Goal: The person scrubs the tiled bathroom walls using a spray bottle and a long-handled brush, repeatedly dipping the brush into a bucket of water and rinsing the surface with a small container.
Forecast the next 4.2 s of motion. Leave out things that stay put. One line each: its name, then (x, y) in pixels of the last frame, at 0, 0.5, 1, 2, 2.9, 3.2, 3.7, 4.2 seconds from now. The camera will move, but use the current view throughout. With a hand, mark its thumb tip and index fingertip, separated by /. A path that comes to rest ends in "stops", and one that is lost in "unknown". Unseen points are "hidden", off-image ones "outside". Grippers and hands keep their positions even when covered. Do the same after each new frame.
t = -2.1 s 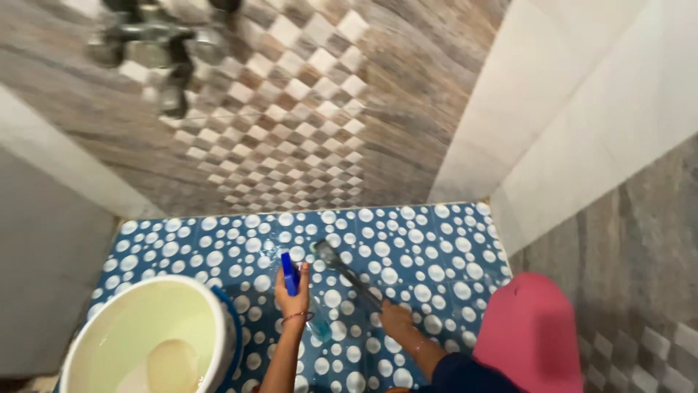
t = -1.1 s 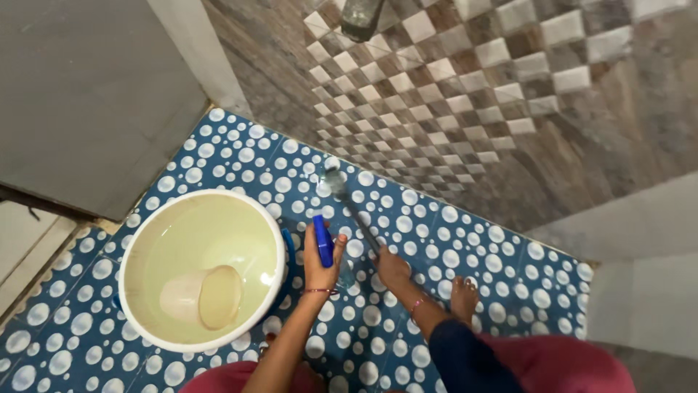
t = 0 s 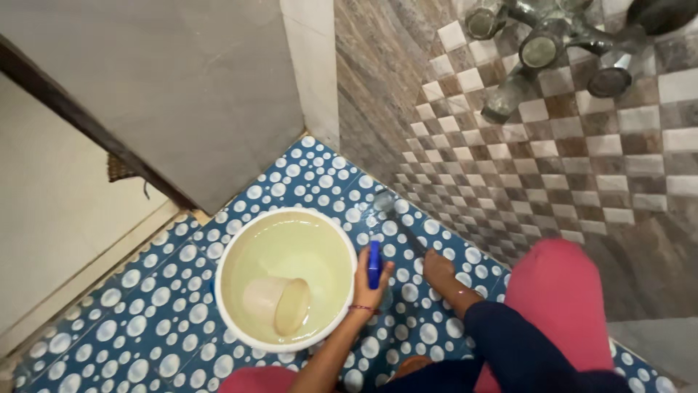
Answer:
spray bottle with blue nozzle: (374, 272) (370, 265) (352, 200) (307, 179) (315, 166) (300, 191) (295, 204) (299, 208)
long-handled brush with green bristles: (407, 231) (382, 243) (375, 244) (354, 228) (355, 173) (347, 57) (333, 95) (346, 147)
left hand: (392, 262)/(373, 246) (390, 253)/(369, 241) (369, 183)/(351, 181) (318, 145)/(310, 161) (330, 140)/(318, 150) (322, 173)/(297, 168) (318, 187)/(292, 176) (321, 194)/(298, 181)
right hand: (418, 260)/(424, 257) (403, 277)/(411, 274) (384, 269)/(394, 269) (369, 248)/(379, 250) (367, 208)/(370, 202) (377, 123)/(381, 117) (353, 130)/(360, 134) (356, 183)/(364, 171)

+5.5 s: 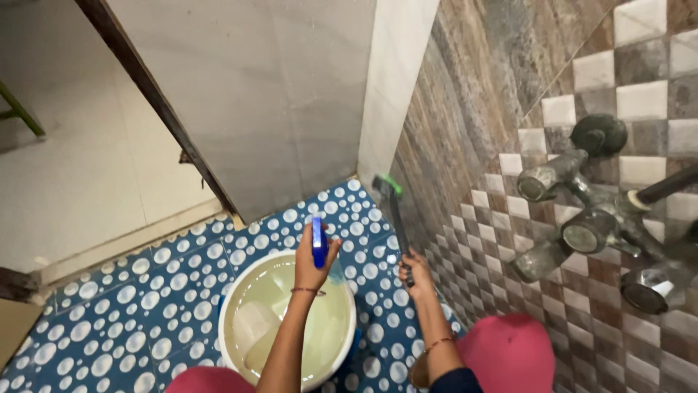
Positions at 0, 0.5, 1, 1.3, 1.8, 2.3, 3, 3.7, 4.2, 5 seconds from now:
spray bottle with blue nozzle: (321, 250) (320, 253) (349, 232) (355, 221) (356, 227) (332, 245) (314, 269) (307, 273) (313, 275) (311, 276)
long-handled brush with green bristles: (398, 227) (383, 179) (395, 231) (396, 235) (386, 252) (393, 234) (382, 212) (397, 258) (378, 214) (387, 256)
left hand: (340, 239)/(325, 226) (340, 242)/(326, 229) (367, 218)/(357, 221) (372, 201)/(364, 209) (372, 208)/(363, 214) (350, 227)/(342, 225) (330, 268)/(315, 244) (333, 269)/(320, 247) (335, 270)/(326, 257) (335, 272)/(326, 249)
right hand: (401, 248)/(403, 239) (394, 202)/(395, 200) (398, 259)/(402, 251) (395, 268)/(396, 270) (385, 281)/(389, 287) (389, 273)/(392, 273) (384, 221)/(385, 230) (403, 271)/(393, 276) (381, 237)/(377, 246) (390, 271)/(383, 279)

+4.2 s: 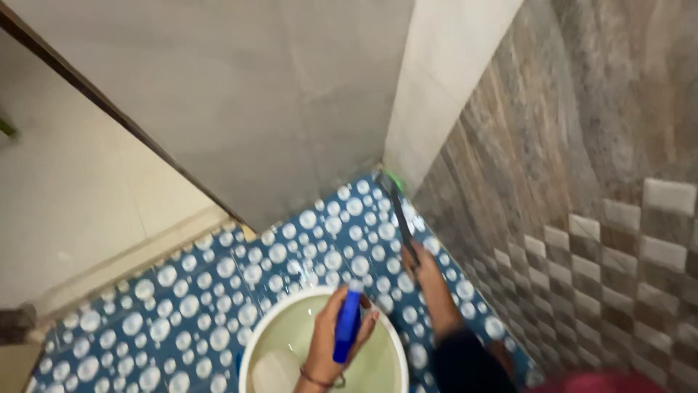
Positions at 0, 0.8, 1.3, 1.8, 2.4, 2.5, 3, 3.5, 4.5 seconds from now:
spray bottle with blue nozzle: (348, 325) (345, 325) (351, 331) (348, 327) (350, 327) (349, 323) (349, 323) (336, 317) (327, 317)
long-handled brush with green bristles: (401, 218) (416, 263) (394, 223) (385, 214) (406, 232) (392, 212) (420, 254) (391, 264) (413, 290)
left hand: (375, 315)/(361, 299) (374, 315)/(357, 287) (377, 319)/(364, 299) (374, 316)/(362, 296) (376, 313)/(364, 294) (375, 314)/(362, 294) (375, 311)/(362, 291) (361, 303)/(347, 285) (347, 300)/(332, 308)
right hand: (409, 244)/(405, 254) (423, 279)/(416, 290) (404, 240)/(399, 251) (390, 232)/(384, 243) (412, 247)/(407, 257) (399, 227)/(395, 238) (428, 270)/(424, 284) (411, 280)/(406, 298) (437, 330)/(442, 329)

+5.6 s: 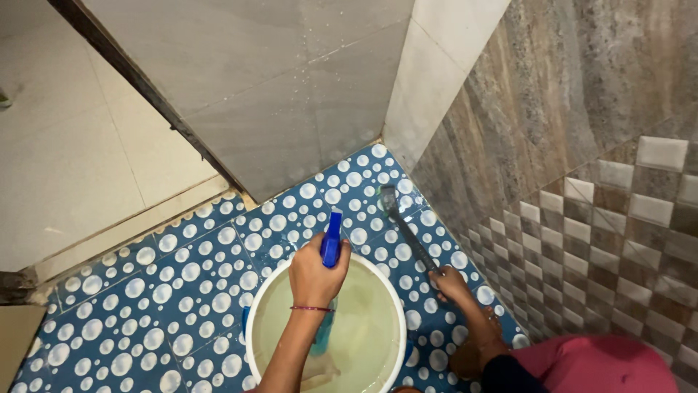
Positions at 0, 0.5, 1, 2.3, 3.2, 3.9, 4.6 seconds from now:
spray bottle with blue nozzle: (329, 253) (296, 261) (263, 278) (296, 265) (304, 268) (303, 268) (296, 269)
long-handled brush with green bristles: (413, 241) (410, 174) (363, 177) (408, 192) (411, 204) (346, 199) (324, 206)
left hand: (348, 241)/(332, 251) (315, 245)/(299, 237) (282, 258)/(270, 251) (312, 256)/(299, 248) (321, 255)/(307, 247) (317, 252)/(304, 243) (313, 254)/(299, 246)
right hand: (428, 271)/(433, 277) (428, 201)/(431, 196) (392, 184)/(401, 181) (410, 222)/(420, 234) (420, 239)/(432, 246) (387, 208)/(395, 203) (363, 215)/(374, 209)

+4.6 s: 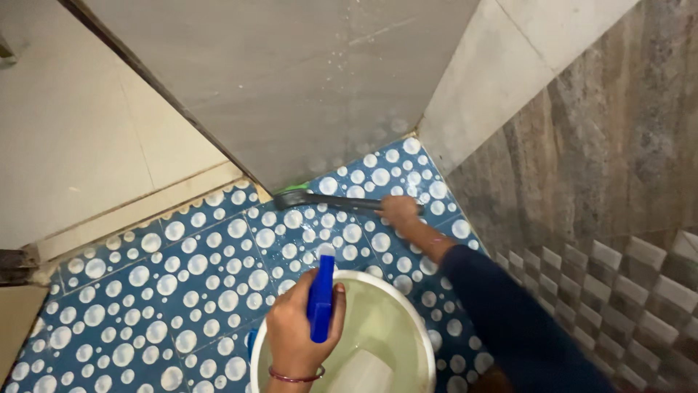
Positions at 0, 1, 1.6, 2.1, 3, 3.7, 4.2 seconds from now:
spray bottle with blue nozzle: (322, 301) (325, 307) (345, 297) (351, 288) (357, 297) (364, 305) (361, 304)
long-handled brush with green bristles: (341, 202) (370, 188) (428, 208) (408, 204) (384, 186) (443, 177) (430, 176)
left hand: (341, 284)/(324, 272) (341, 289)/(325, 275) (363, 290)/(346, 292) (365, 284)/(349, 284) (372, 297)/(355, 285) stops
right hand: (384, 214)/(395, 207) (413, 203)/(420, 202) (447, 248)/(458, 240) (417, 237)/(422, 236) (395, 215)/(401, 208) (466, 210)/(466, 195) (440, 219)/(443, 200)

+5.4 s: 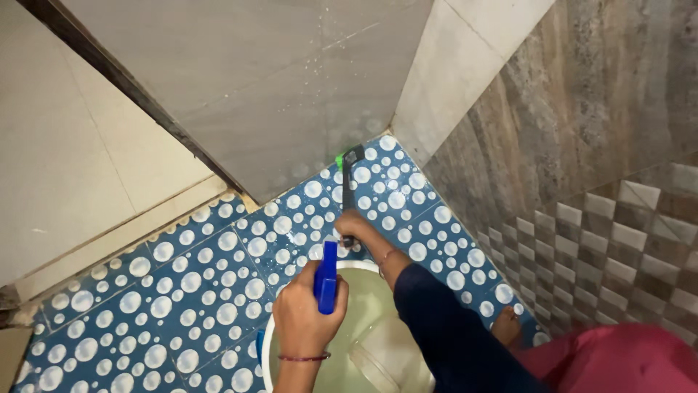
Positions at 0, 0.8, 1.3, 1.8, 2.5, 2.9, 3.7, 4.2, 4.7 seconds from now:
spray bottle with blue nozzle: (327, 283) (328, 291) (320, 297) (319, 287) (312, 280) (284, 286) (279, 289) (257, 293) (256, 299)
long-handled brush with green bristles: (347, 192) (379, 168) (376, 166) (377, 170) (402, 175) (389, 225) (405, 246) (412, 250) (412, 251)
left hand: (342, 278)/(328, 269) (345, 284)/(330, 275) (333, 287)/(318, 278) (331, 283)/(317, 278) (331, 280)/(315, 266) (303, 269)/(292, 271) (289, 263)/(284, 265) (263, 264)/(261, 267) (261, 269)/(249, 263)
right hand: (342, 221)/(345, 226) (362, 203)/(364, 203) (358, 203)/(359, 200) (360, 217)/(360, 209) (417, 215)/(418, 209) (425, 254)/(423, 247) (425, 284)/(433, 279) stops

